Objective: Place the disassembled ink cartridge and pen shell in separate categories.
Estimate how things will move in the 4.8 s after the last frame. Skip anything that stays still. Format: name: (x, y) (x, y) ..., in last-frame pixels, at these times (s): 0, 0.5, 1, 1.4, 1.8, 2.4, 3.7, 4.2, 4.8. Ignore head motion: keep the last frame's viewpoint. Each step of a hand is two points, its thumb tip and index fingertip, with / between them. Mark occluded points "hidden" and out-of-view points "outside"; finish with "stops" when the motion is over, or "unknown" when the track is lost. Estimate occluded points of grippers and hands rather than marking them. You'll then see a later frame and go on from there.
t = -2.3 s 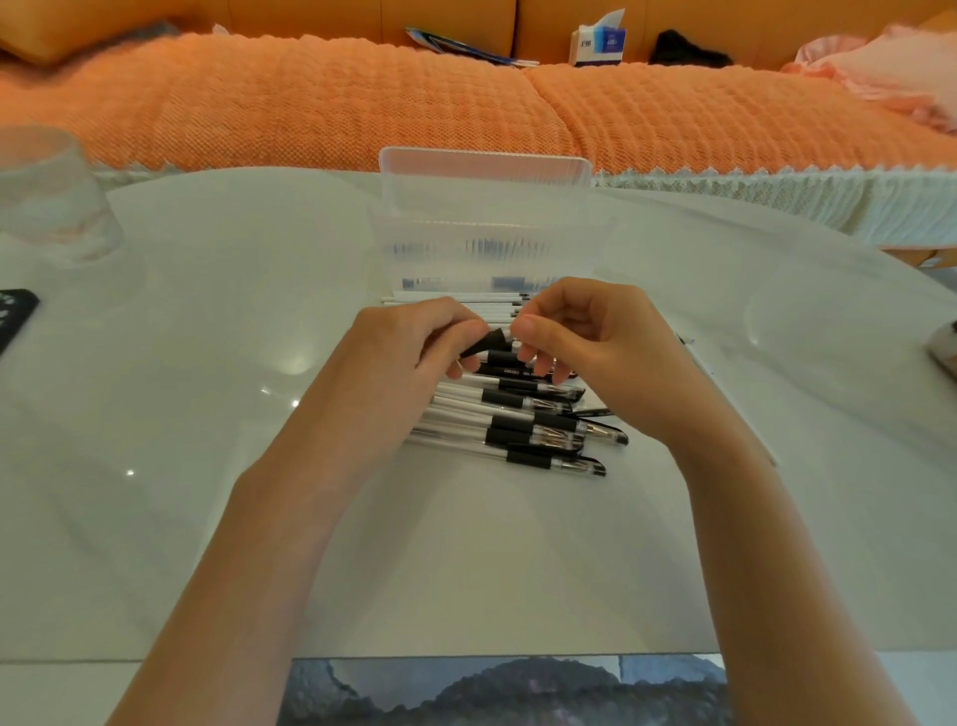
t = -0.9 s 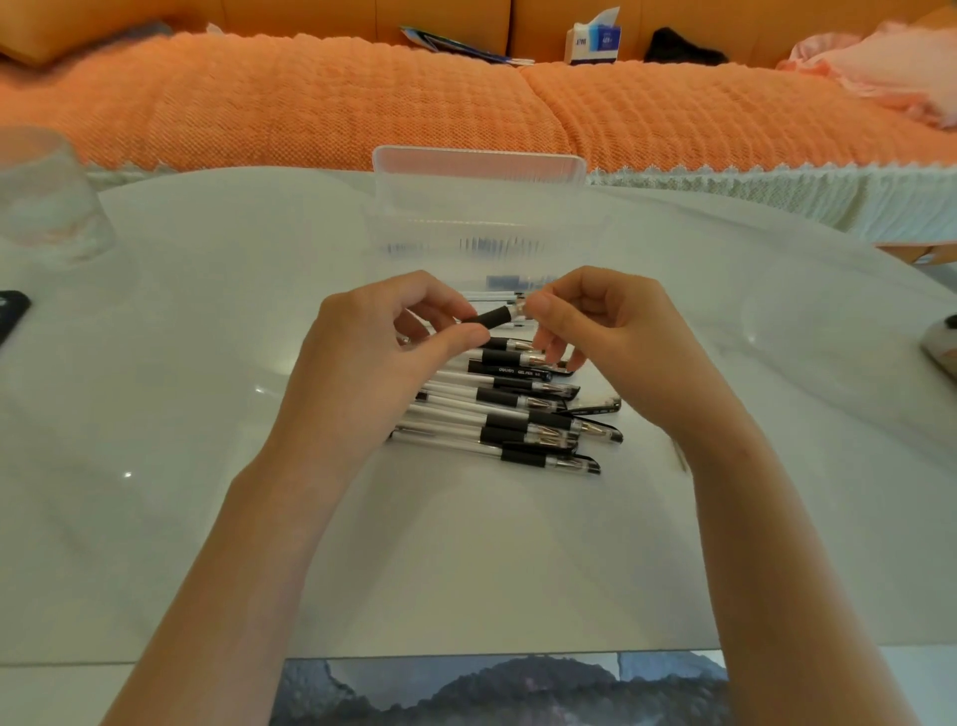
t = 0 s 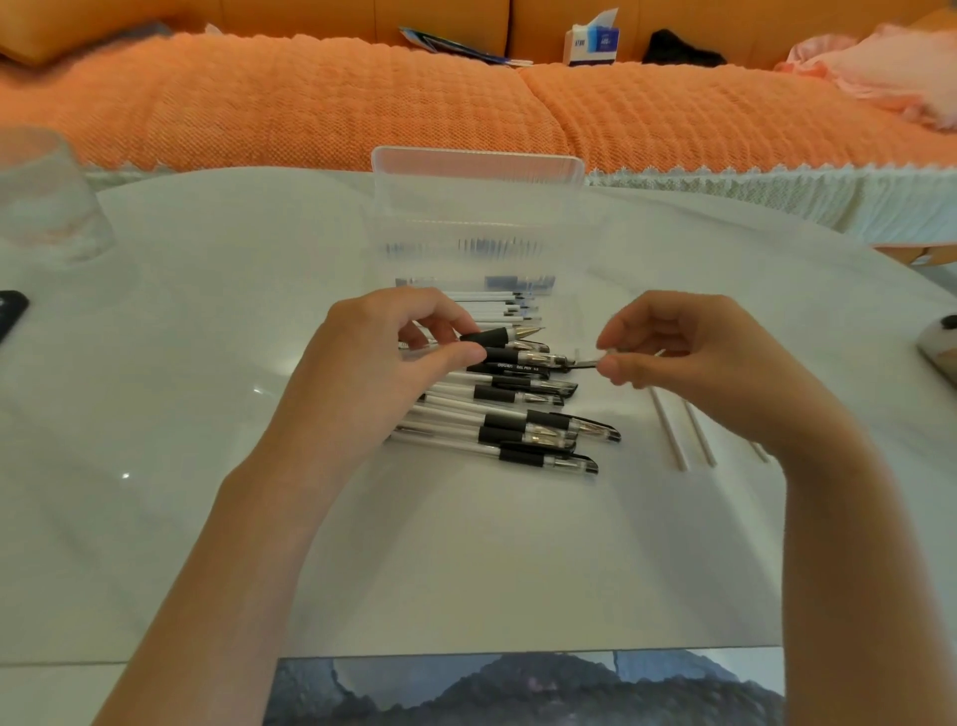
clear gel pen with black grip: (449, 344) (459, 348) (465, 345) (437, 307) (462, 211) (468, 269) hidden hidden hidden
clear pen cap with black clip: (595, 362) (544, 332) (531, 335) (510, 290) (525, 211) (530, 264) hidden hidden hidden
clear gel pen with black grip: hidden hidden hidden (460, 338) (460, 338) (469, 341) (473, 348) (478, 342) (491, 352)
left hand: (487, 348)/(481, 336) (492, 345)/(493, 338) (482, 339)/(483, 342) (460, 306)/(463, 293) (476, 212)/(481, 199) (485, 201)/(493, 214) (544, 327)/(523, 339) (541, 334)/(518, 341) (546, 330)/(526, 342)
right hand: (595, 364)/(597, 347) (537, 341)/(538, 326) (524, 344)/(528, 327) (554, 343)/(553, 325) (538, 361)/(535, 353) (538, 336)/(534, 334) (543, 321)/(531, 319) (539, 323)/(527, 324) (539, 320)/(530, 348)

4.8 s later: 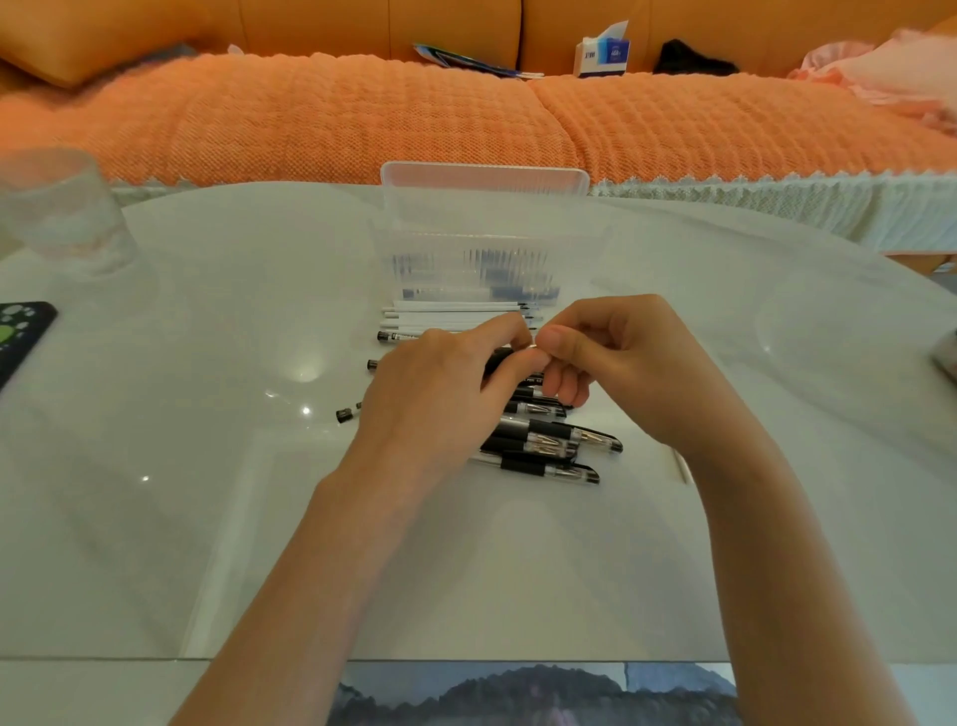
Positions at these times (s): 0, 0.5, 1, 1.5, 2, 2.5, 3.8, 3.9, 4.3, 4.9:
clear gel pen with black grip: (492, 362) (496, 362) (497, 357) (497, 361) (493, 357) (485, 360) (461, 364) stops
clear pen cap with black clip: (535, 344) (538, 344) (530, 340) (532, 339) (528, 343) (525, 335) (581, 384) (589, 388) stops
silver pen tip cone: hidden hidden hidden hidden hidden hidden (517, 358) (518, 360) (520, 361) (539, 347)
left hand: (546, 341)/(528, 352) (552, 343)/(536, 356) (539, 341)/(524, 359) (540, 344)/(524, 368) (552, 351)/(537, 349) (527, 341)/(522, 357) (515, 371)/(514, 350) (515, 373)/(517, 352) (524, 372)/(524, 351) (517, 356)/(510, 341)
right hand: (539, 331)/(530, 358) (544, 329)/(535, 359) (535, 326)/(525, 358) (535, 329)/(528, 363) (538, 312)/(540, 366) (529, 322)/(524, 361) (582, 373)/(574, 357) (568, 338)/(554, 342) (514, 355)/(514, 373) (525, 357)/(522, 348)

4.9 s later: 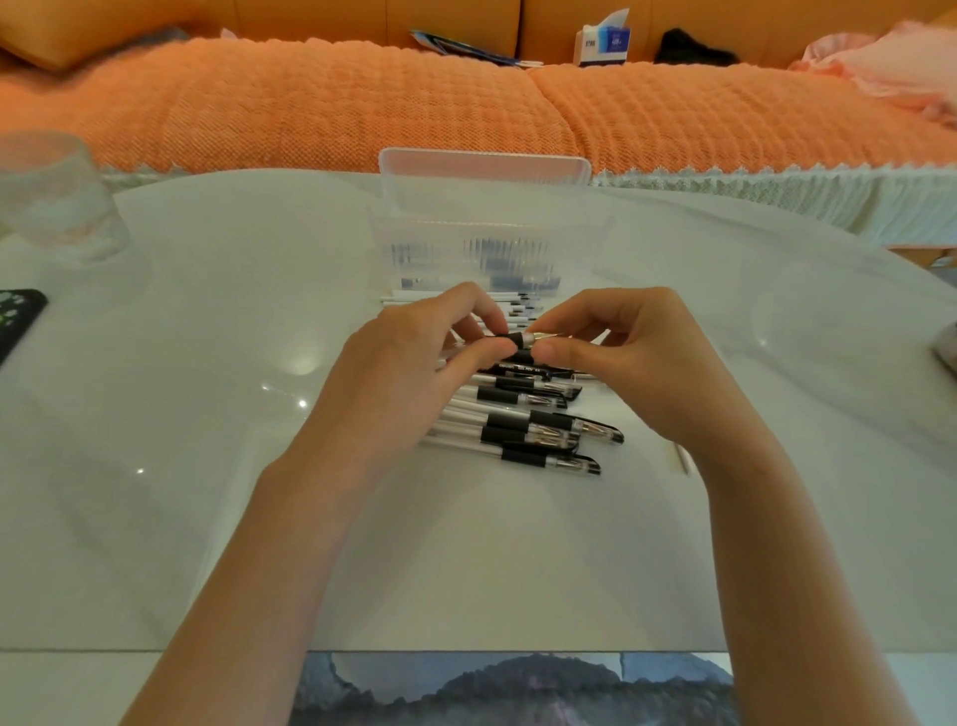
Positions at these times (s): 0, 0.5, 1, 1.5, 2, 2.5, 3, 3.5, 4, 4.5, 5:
clear gel pen with black grip: (467, 350) (495, 349) (460, 350) (462, 337) (479, 345) (484, 349) (492, 339) (480, 347) (475, 344) (445, 330) (440, 333)
silver pen tip cone: (541, 337) (544, 336) (536, 341) (578, 357) (587, 383) hidden hidden hidden hidden hidden hidden
white ink refill: hidden hidden hidden (517, 304) (537, 316) (546, 321) (553, 296) (695, 356) (687, 401) (687, 407) (687, 415)
left hand: (519, 345)/(511, 331) (516, 340)/(510, 337) (515, 356)/(505, 337) (489, 325)/(484, 332) (505, 336)/(500, 344) (511, 341)/(506, 346) (523, 335)/(517, 332) (514, 346)/(505, 349) (503, 342)/(498, 346) (474, 326)/(467, 332) (470, 326)/(462, 334)
right hand: (527, 347)/(523, 337) (533, 345)/(530, 332) (529, 330)/(527, 345) (570, 353)/(568, 341) (582, 394)/(578, 378) (576, 378)/(578, 364) (561, 289)/(545, 297) (700, 267)/(689, 282) (648, 325)/(657, 330) (534, 304)/(526, 302) (526, 323)/(529, 325)

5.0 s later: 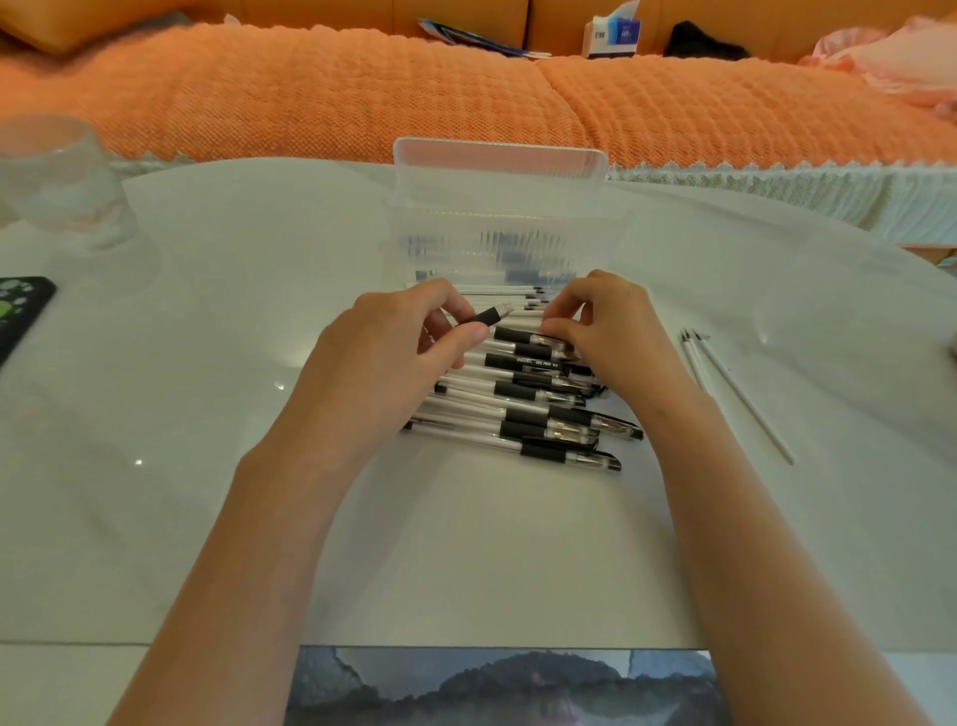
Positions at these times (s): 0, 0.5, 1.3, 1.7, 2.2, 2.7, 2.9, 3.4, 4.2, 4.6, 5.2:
clear gel pen with black grip: (461, 326) (417, 292) (400, 290) (375, 307) (451, 342) (452, 336) (459, 339) (448, 335) (443, 338) (448, 341) (454, 340)
silver pen tip cone: hidden hidden hidden hidden hidden hidden hidden hidden (599, 378) (601, 341) (533, 328)
white ink refill: (516, 322) (522, 262) (530, 277) (529, 302) (520, 323) (530, 326) (537, 329) (531, 320) (523, 329) (525, 332) hidden
left hand: (491, 319)/(483, 327) (443, 280)/(440, 286) (426, 276)/(426, 282) (429, 304)/(429, 293) (515, 343)/(519, 315) (525, 329)/(525, 329) (524, 331)/(526, 333) (513, 323)/(515, 328) (509, 332)/(514, 330) (512, 338)/(517, 333) (522, 339)/(525, 329)
right hand: (542, 318)/(545, 319) (598, 288)/(594, 290) (605, 299)/(602, 298) (608, 310)/(606, 311) (523, 321)/(524, 319) (534, 310)/(532, 335) (540, 329)/(537, 333) (655, 349)/(645, 344) (591, 391)/(592, 380) (600, 348)/(600, 339) (544, 333)/(542, 317)

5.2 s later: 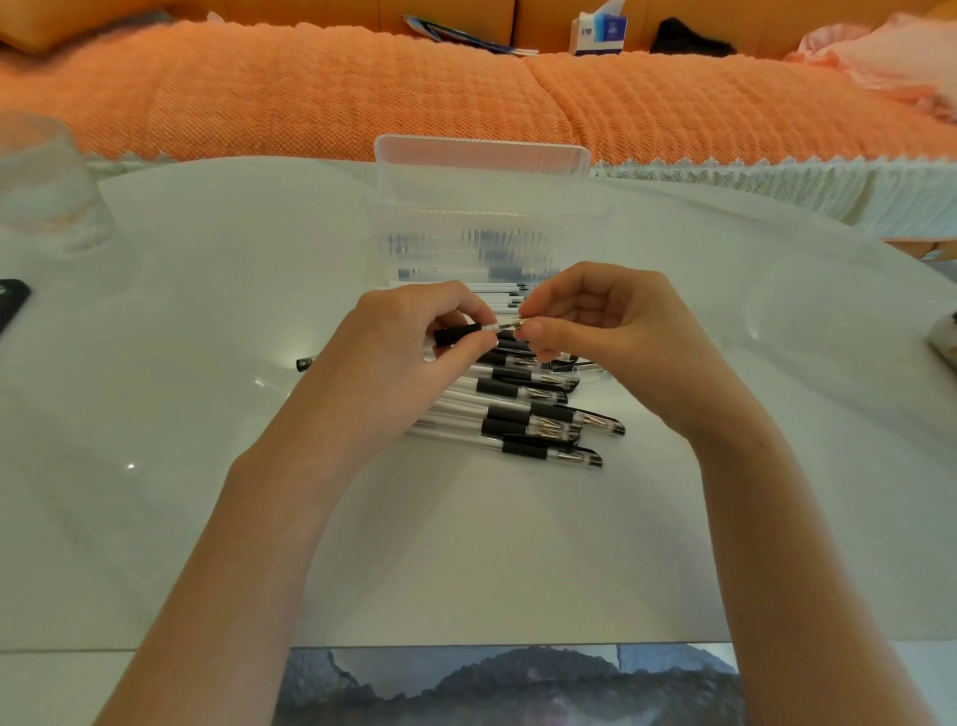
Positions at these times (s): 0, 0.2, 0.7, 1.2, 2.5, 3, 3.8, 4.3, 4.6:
clear gel pen with black grip: (434, 338) (435, 339) (439, 344) (440, 335) (451, 327) (444, 323) (446, 333) (456, 338) (456, 336)
clear pen cap with black clip: (586, 364) (586, 364) (586, 364) (586, 364) (586, 364) (590, 365) (573, 315) (554, 331) (551, 331)
silver pen tip cone: (513, 325) (506, 325) (502, 334) (512, 317) (526, 305) (535, 302) (540, 322) hidden hidden
left hand: (502, 336)/(504, 327) (506, 338)/(508, 326) (510, 346)/(504, 303) (525, 339)/(514, 294) (491, 323)/(491, 321) (488, 320)/(485, 310) (494, 333)/(491, 325) (502, 341)/(502, 331) (501, 339)/(502, 332)
right hand: (524, 330)/(522, 314) (512, 329)/(510, 319) (502, 331)/(500, 335) (513, 304)/(507, 324) (528, 289)/(524, 306) (595, 353)/(591, 341) (568, 340)/(569, 311) (541, 347)/(538, 325) (542, 352)/(542, 328)

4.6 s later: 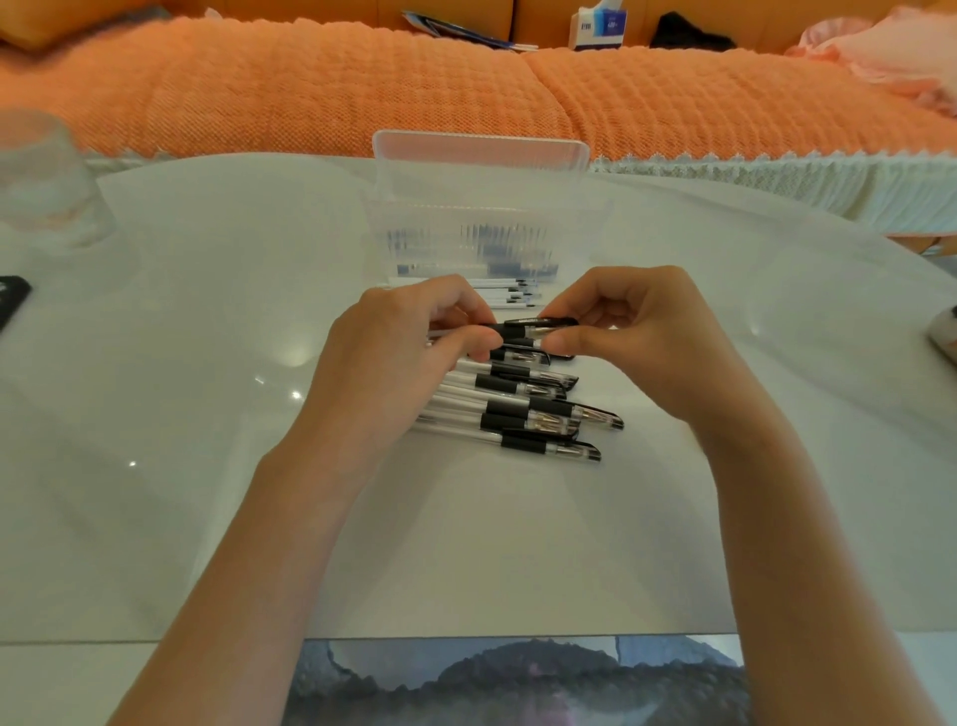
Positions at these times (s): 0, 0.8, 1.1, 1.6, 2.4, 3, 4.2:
clear gel pen with black grip: (455, 331) (451, 310) (463, 235) (471, 199) hidden hidden hidden
clear pen cap with black clip: (549, 325) (530, 296) (551, 227) (525, 200) hidden hidden hidden
clear gel pen with black grip: hidden (482, 337) (482, 337) (486, 336) (486, 334) (449, 343) (461, 342)
clear pen cap with black clip: hidden (554, 347) (554, 347) (552, 349) (547, 321) (564, 323) (569, 369)
left hand: (500, 333)/(500, 327) (482, 307)/(485, 296) (484, 237)/(497, 208) (483, 184)/(486, 187) (540, 323)/(536, 316) (525, 341)/(505, 319) (526, 344)/(525, 327)
right hand: (540, 347)/(540, 323) (563, 328)/(560, 300) (557, 331)/(559, 327) (551, 350)/(556, 347) (546, 315)/(547, 304) (570, 310)/(572, 308) (515, 341)/(519, 341)

